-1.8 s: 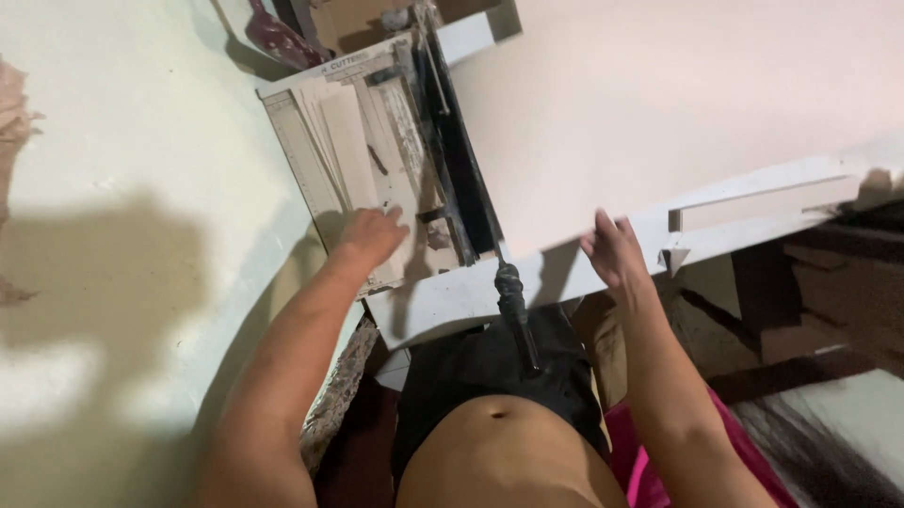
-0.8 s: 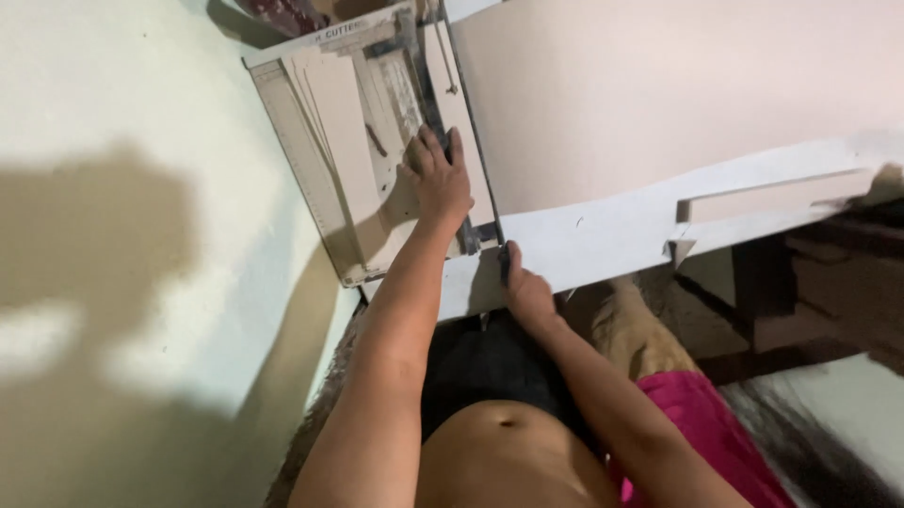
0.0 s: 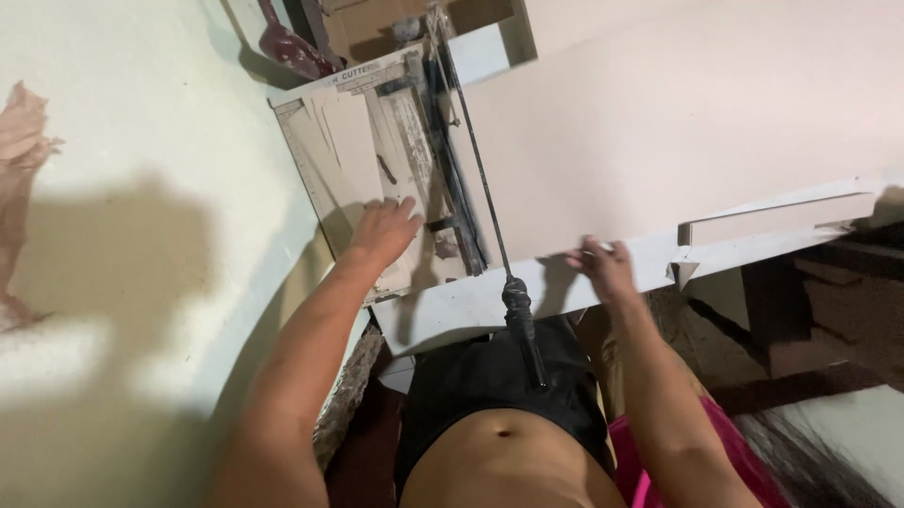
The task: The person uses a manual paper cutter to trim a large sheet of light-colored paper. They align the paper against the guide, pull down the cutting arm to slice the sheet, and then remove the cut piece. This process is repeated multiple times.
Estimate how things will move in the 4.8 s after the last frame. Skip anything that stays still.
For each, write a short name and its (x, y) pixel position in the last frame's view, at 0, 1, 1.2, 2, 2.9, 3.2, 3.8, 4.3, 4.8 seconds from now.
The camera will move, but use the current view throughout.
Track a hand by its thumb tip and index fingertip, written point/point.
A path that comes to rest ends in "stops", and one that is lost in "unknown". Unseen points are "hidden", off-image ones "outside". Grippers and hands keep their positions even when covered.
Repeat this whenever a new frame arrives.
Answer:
large beige paper sheet: (664, 141) (643, 109) (643, 109) (641, 115) (648, 112) (654, 112) (680, 144) (652, 123) (652, 123)
beige paper strip: hidden (455, 140) (466, 154) (324, 188) (324, 188) (324, 188) hidden hidden hidden
beige paper strip: hidden hidden hidden hidden (457, 158) (381, 174) (355, 151) (355, 151) hidden
left hand: (420, 229)/(418, 215) (463, 215)/(459, 162) (478, 228)/(484, 220) (471, 228)/(455, 158) (495, 240)/(486, 257) (431, 253)/(427, 260) (453, 215)/(449, 190) (475, 227)/(455, 163) (477, 224)/(465, 165)
right hand: (590, 234)/(597, 236) (504, 318)/(522, 279) (557, 256)/(564, 249) (564, 218)/(566, 233) (541, 201)/(524, 205) (518, 177)/(498, 176) (592, 239)/(605, 243) (548, 255)/(550, 250) (508, 321)/(524, 273)

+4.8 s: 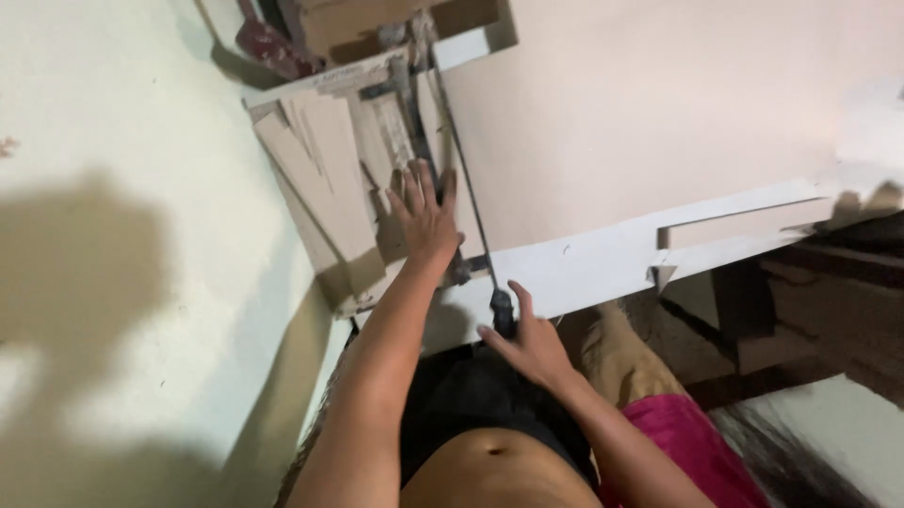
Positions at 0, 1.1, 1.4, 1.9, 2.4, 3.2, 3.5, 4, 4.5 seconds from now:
large beige paper sheet: (636, 127) (627, 123) (630, 128) (630, 128) (626, 142) (612, 119) (612, 119) (623, 137) (596, 126)
paper cutter arm with black handle: (499, 296) (509, 292) (503, 297) (507, 291) (507, 291) (497, 273) (509, 287) stops
beige paper strip: hidden hidden hidden (451, 155) (346, 161) (341, 157) hidden hidden hidden
beige paper strip: hidden hidden hidden hidden hidden (455, 149) (455, 144) (355, 167) (355, 175)
left hand: (466, 229)/(454, 170) (465, 232)/(448, 167) (465, 232)/(448, 168) (472, 236)/(473, 225) (419, 225)/(419, 213) (461, 227)/(445, 162) (473, 232)/(477, 195) (414, 235)/(418, 234) (464, 230)/(446, 164)
right hand: (500, 328)/(515, 278) (558, 228)/(560, 235) (492, 333)/(513, 281) (554, 262)/(536, 265) (570, 236)/(580, 245) (496, 306)/(507, 272) (544, 290)/(534, 269) (585, 229)/(584, 244) (541, 236)/(548, 253)

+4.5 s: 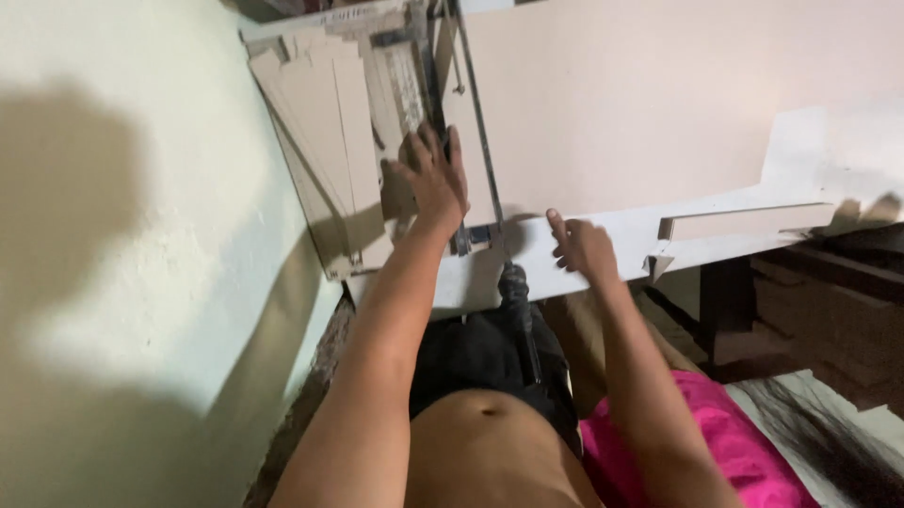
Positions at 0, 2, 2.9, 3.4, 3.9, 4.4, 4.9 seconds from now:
large beige paper sheet: (614, 106) (685, 147) (631, 131) (622, 99) (616, 103) (616, 103) (602, 119)
stack of beige paper strips: (325, 141) (335, 125) (343, 125) stops
beige paper strip: hidden hidden hidden hidden hidden (454, 112) (357, 124)
left hand: (464, 204)/(452, 131) (368, 177)/(317, 148) (420, 204)/(400, 153) (467, 199)/(457, 125) (462, 197)/(454, 124) (479, 201)/(468, 190) (457, 193)/(445, 147)
right hand: (545, 217)/(549, 234) (798, 178)/(788, 179) (571, 220)/(579, 224) (560, 193)/(561, 194) (492, 312)/(517, 259) (563, 231)/(564, 227) (561, 212)/(564, 209)

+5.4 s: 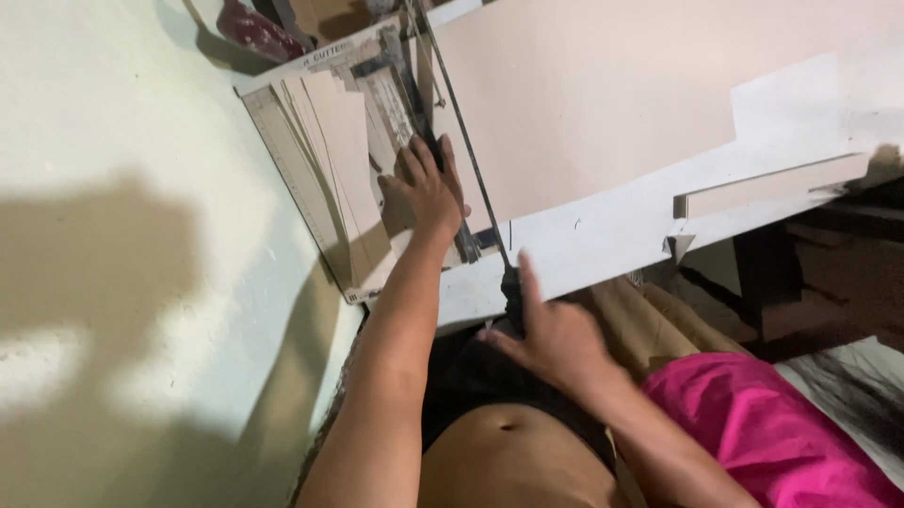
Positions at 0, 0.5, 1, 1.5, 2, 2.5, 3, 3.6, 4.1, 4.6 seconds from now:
large beige paper sheet: (579, 102) (579, 102) (589, 123) (578, 100) (578, 100) (577, 108) (574, 120) (566, 106) stops
beige paper strip: hidden (449, 131) (357, 157) (358, 149) hidden hidden hidden hidden hidden hidden
beige paper strip: hidden hidden hidden hidden (455, 127) (365, 134) (329, 147) (325, 143) hidden hidden
beige paper strip: hidden hidden hidden hidden hidden hidden hidden hidden (454, 134) (351, 162)
left hand: (466, 214)/(442, 144) (470, 218)/(474, 183) (404, 231)/(418, 216) (473, 214)/(445, 141) (469, 211)/(452, 145) (410, 233)/(422, 232) (380, 222)/(392, 209) (469, 206)/(441, 139) (462, 204)/(462, 158) (397, 236)/(406, 228)
right hand: (502, 327)/(527, 254) (556, 277)/(534, 249) (578, 213)/(586, 224) (549, 228)/(553, 216) (510, 315)/(529, 257) (593, 182)/(602, 194) (562, 204)/(560, 205) (508, 311)/(532, 238) (542, 295)/(538, 251) (593, 195)/(596, 203)

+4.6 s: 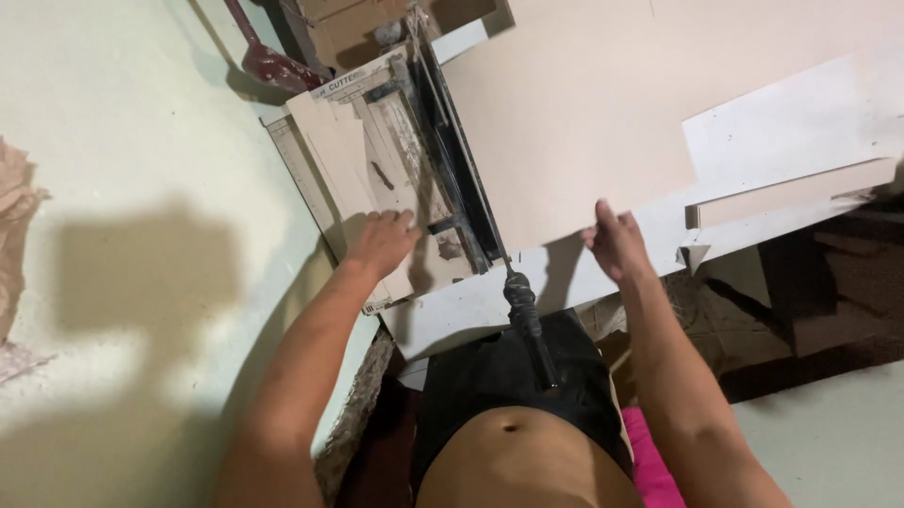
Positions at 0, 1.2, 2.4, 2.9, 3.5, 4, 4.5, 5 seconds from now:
large beige paper sheet: (565, 124) (541, 124) (541, 124) (541, 124) (541, 124) (528, 134) stops
beige paper strip: hidden (455, 148) (355, 180) hidden hidden hidden hidden hidden
beige paper strip: hidden hidden hidden (456, 146) (419, 162) (356, 183) hidden hidden
left hand: (405, 246)/(413, 238) (481, 230)/(491, 202) (475, 223)/(451, 164) (476, 227)/(453, 169) (465, 251)/(464, 260) (482, 229)/(465, 170) (482, 230)/(457, 165) (480, 230)/(455, 165)
right hand: (596, 203)/(600, 211) (568, 276)/(547, 256) (505, 333)/(531, 268) (523, 319)/(532, 271) (581, 220)/(594, 219) (571, 218)/(572, 217) (507, 333)/(529, 271) (527, 308)/(531, 262)

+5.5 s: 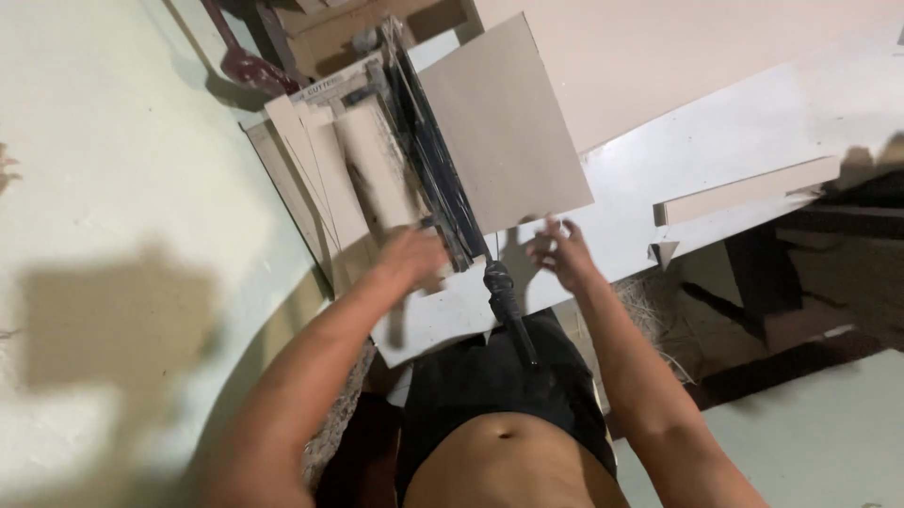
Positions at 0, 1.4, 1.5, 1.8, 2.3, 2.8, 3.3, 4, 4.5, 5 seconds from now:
large beige paper sheet: (506, 124) (506, 124) (506, 124) (506, 124) (481, 149) (475, 135) (475, 135) (483, 150) (476, 95) (465, 142)
beige paper strip: (379, 172) (335, 167) (335, 167) hidden hidden hidden hidden hidden hidden hidden
beige paper strip: hidden (427, 140) (427, 140) (424, 141) (333, 168) (333, 168) hidden hidden hidden hidden
beige paper strip: hidden hidden hidden hidden hidden hidden (441, 147) (336, 173) (327, 163) (327, 163)
left hand: (435, 261)/(433, 262) (458, 223)/(434, 160) (460, 220)/(438, 161) (466, 235)/(460, 239) (443, 221)/(434, 178) (460, 226)/(433, 160) (467, 218)/(460, 193) (394, 243)/(390, 237) (395, 244)/(404, 231) (441, 219)/(432, 178)
right hand: (549, 213)/(564, 220) (508, 296)/(511, 254) (501, 305)/(513, 255) (528, 236)/(540, 237) (531, 222)/(531, 223) (482, 322)/(509, 256) (510, 275)/(518, 251) (541, 206)/(538, 196) (540, 172)/(541, 160) (514, 215)/(517, 189)

